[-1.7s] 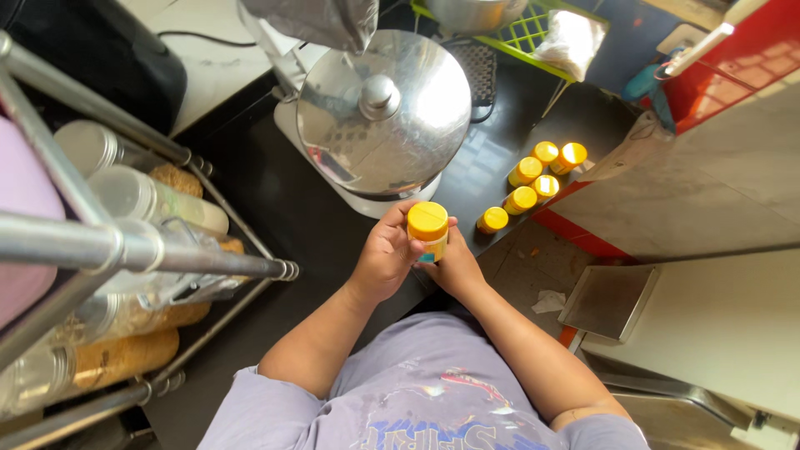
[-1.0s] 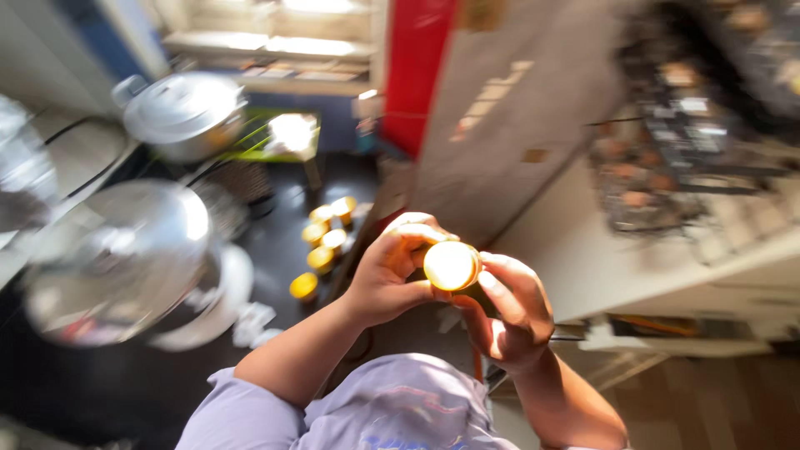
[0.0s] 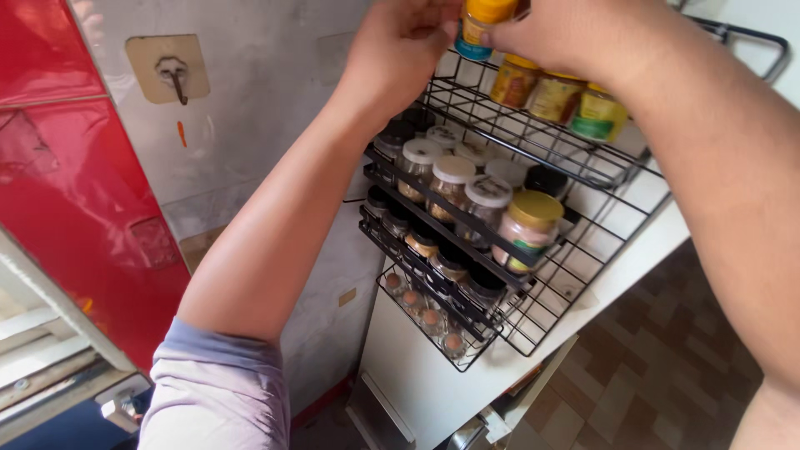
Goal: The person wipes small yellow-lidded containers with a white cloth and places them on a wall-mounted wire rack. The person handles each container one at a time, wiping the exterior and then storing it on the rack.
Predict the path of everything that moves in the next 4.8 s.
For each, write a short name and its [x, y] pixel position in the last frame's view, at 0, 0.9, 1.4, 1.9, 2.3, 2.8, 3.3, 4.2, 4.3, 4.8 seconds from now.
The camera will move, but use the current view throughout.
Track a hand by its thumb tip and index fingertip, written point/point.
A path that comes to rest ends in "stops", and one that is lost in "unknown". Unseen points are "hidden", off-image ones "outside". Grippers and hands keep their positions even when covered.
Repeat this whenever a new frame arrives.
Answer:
yellow-lidded jar with teal label: [482, 25] [491, 50] [472, 66] hidden hidden hidden hidden hidden hidden hidden
left hand: [453, 29]/outside [483, 51]/[478, 21] [456, 78]/[448, 69] [348, 431]/[323, 388] outside outside outside outside outside outside

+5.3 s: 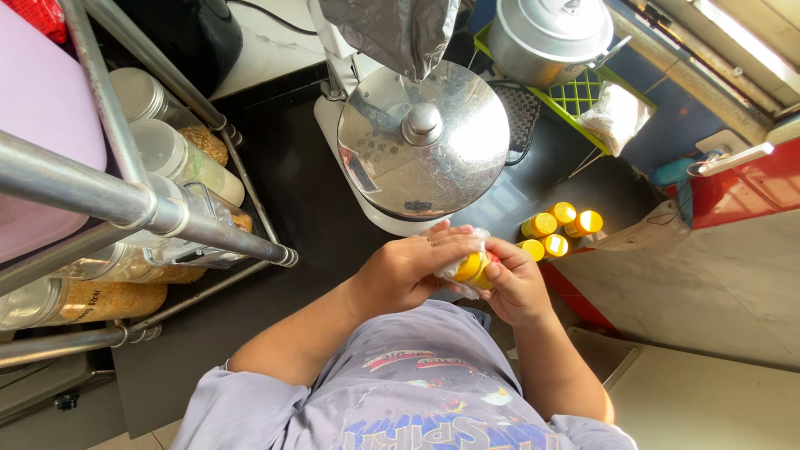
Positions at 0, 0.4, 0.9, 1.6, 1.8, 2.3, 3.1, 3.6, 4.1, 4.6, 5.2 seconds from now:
yellow-lidded jar with red label: [474, 269] [475, 253] [485, 259] [463, 241] [460, 246] [472, 263] [464, 232] [495, 239] [457, 250] [449, 270] [463, 243]
white wiping cloth: [465, 251] [451, 243] [447, 246] [437, 248] [423, 235] [457, 242] [434, 217] [438, 237] [435, 226] [436, 250] [455, 228]
left hand: [456, 279]/[475, 246] [459, 267]/[459, 217] [455, 248]/[464, 230] [447, 253]/[440, 215] [434, 238]/[429, 220] [452, 262]/[460, 217] [435, 235]/[442, 227] [439, 239]/[441, 226] [438, 237]/[451, 226] [424, 255]/[443, 246] [451, 239]/[457, 216]
right hand: [495, 263]/[467, 240] [500, 263]/[477, 237] [533, 259]/[490, 232] [462, 267]/[481, 239] [464, 272]/[478, 236] [481, 275]/[476, 240] [470, 257]/[483, 221] [475, 262]/[502, 215] [449, 275]/[469, 235] [442, 293]/[460, 246] [478, 254]/[453, 238]

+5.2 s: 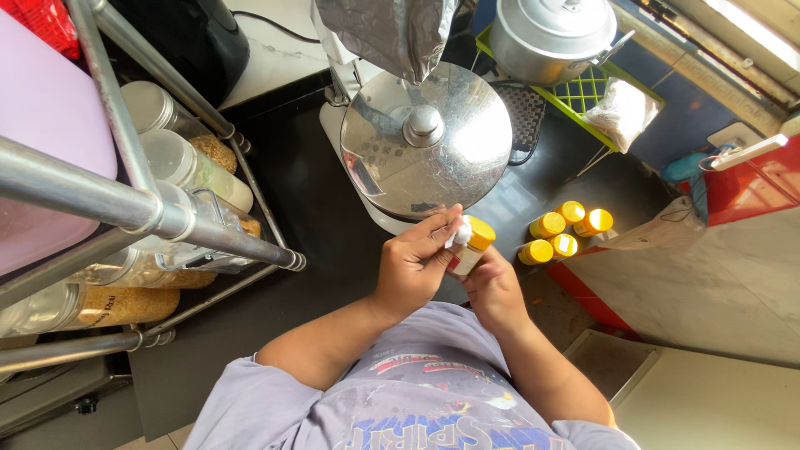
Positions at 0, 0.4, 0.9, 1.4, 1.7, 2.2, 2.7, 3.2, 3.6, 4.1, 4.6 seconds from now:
yellow-lidded jar with red label: [469, 247] [486, 248] [519, 243] [591, 319] [739, 414] outside hidden hidden outside outside outside
white wiping cloth: [459, 233] [478, 261] [455, 258] [458, 272] stops
left hand: [455, 244]/[460, 221] [469, 264]/[476, 250] [444, 264]/[454, 257] [546, 334]/[570, 289] [703, 434]/[756, 390] outside unknown
right hand: [484, 259]/[459, 243] [512, 253]/[475, 235] [503, 263]/[542, 234] [581, 340]/[614, 313] outside/[759, 427] unknown

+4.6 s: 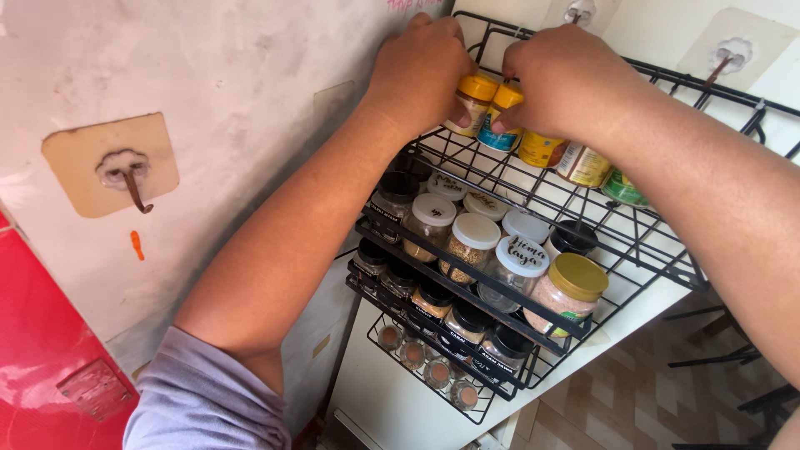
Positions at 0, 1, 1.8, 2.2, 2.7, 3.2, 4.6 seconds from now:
yellow-lidded jar with teal label: [502, 119] [514, 161] hidden hidden hidden hidden hidden
left hand: [459, 126]/[468, 80] [485, 210]/[461, 145] outside outside outside outside unknown
right hand: [500, 133]/[517, 78] [504, 219]/[513, 143] outside outside outside outside unknown

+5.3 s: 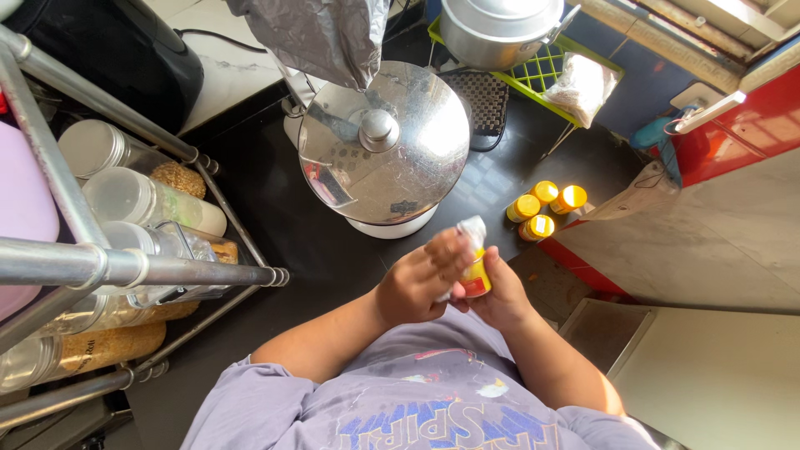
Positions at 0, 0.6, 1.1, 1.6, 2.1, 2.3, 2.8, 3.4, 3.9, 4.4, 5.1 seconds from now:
yellow-lidded jar with yellow and red label: [472, 275] [464, 233] [486, 238] [492, 209] [480, 210] [475, 208] [485, 225] [469, 232] [487, 210] [487, 215] [504, 232]
white wiping cloth: [470, 234] [479, 241] [469, 208] [470, 209] [463, 189] [458, 190] [476, 203] [462, 212] [466, 191] [469, 188] [481, 211]
left hand: [455, 279]/[471, 253] [470, 292]/[485, 262] [457, 268]/[469, 229] [466, 265]/[484, 229] [445, 219]/[459, 182] [448, 222]/[456, 183] [450, 228]/[477, 196] [446, 255]/[464, 222] [465, 254]/[476, 212] [466, 247]/[475, 207] [467, 253]/[488, 230]
right hand: [499, 250]/[454, 251] [494, 251]/[461, 237] [481, 264]/[490, 208] [497, 237]/[486, 198] [500, 224]/[484, 185] [497, 220]/[497, 181] [462, 246]/[488, 204] [468, 236]/[463, 204] [499, 218]/[477, 205] [503, 224]/[477, 207] [530, 232]/[505, 211]

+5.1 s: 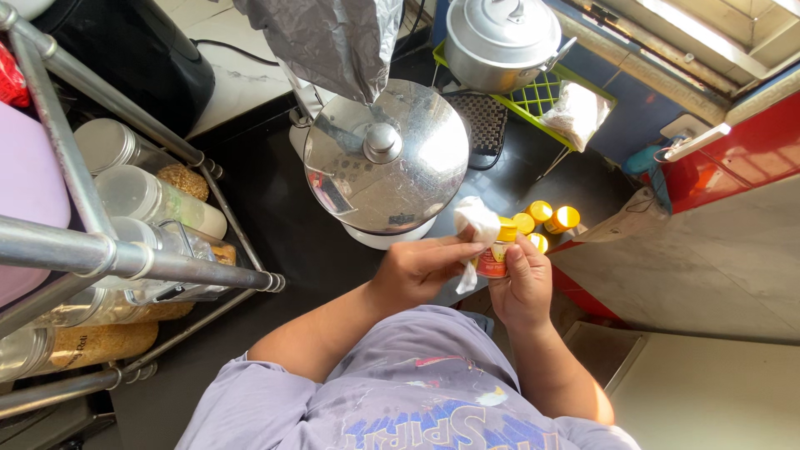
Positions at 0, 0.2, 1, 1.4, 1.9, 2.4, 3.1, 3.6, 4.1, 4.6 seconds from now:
yellow-lidded jar with yellow and red label: [498, 247] [478, 260] [481, 237] [495, 244] [482, 250] [490, 243] [493, 254] [511, 235] [476, 252] [479, 244]
white wiping cloth: [475, 225] [476, 227] [479, 218] [472, 241] [479, 226] [489, 222] [503, 218] [492, 220] [473, 221] [459, 215]
left hand: [460, 266]/[481, 244] [462, 259]/[467, 242] [469, 254]/[474, 236] [473, 269]/[467, 253] [460, 242]/[463, 225] [463, 238]/[467, 232] [464, 255]/[482, 236] [472, 258]/[483, 238] [449, 239]/[454, 222] [440, 241]/[448, 227]
right hand: [523, 249]/[499, 227] [504, 258]/[480, 234] [481, 260]/[470, 233] [495, 268]/[507, 224] [504, 272]/[485, 228] [504, 259]/[499, 221] [520, 264]/[514, 230] [507, 258]/[511, 217] [505, 263]/[477, 232] [466, 266]/[482, 243]

